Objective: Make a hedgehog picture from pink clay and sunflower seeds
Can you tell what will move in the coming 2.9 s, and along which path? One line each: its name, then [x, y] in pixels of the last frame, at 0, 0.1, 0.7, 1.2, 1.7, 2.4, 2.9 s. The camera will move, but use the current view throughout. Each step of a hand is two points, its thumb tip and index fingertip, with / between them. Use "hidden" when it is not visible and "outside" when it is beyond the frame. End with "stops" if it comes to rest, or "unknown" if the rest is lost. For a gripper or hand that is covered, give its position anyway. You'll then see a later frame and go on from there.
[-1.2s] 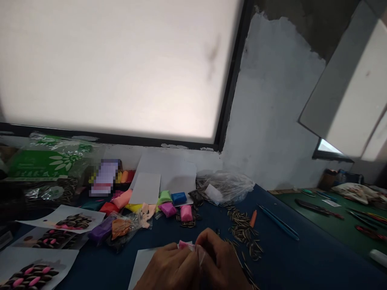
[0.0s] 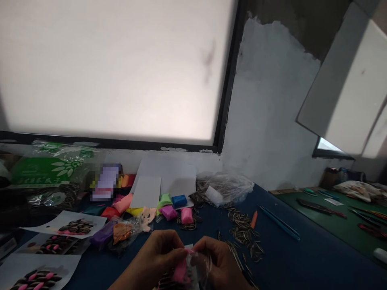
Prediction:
pink clay in clear plastic wrapper: [186, 268] [191, 266] [187, 276] [187, 273] [187, 275] [184, 251] [184, 241]
left hand: [193, 251]/[182, 258] [193, 251]/[186, 258] [197, 249]/[177, 263] [191, 262]/[183, 258] [193, 253]/[189, 250] [187, 236]/[179, 253] [185, 239]/[182, 235]
right hand: [192, 254]/[191, 261] [193, 255]/[188, 257] [189, 263]/[191, 268] [192, 260]/[192, 261] [189, 267]/[196, 266] [196, 242]/[194, 250] [200, 240]/[199, 255]

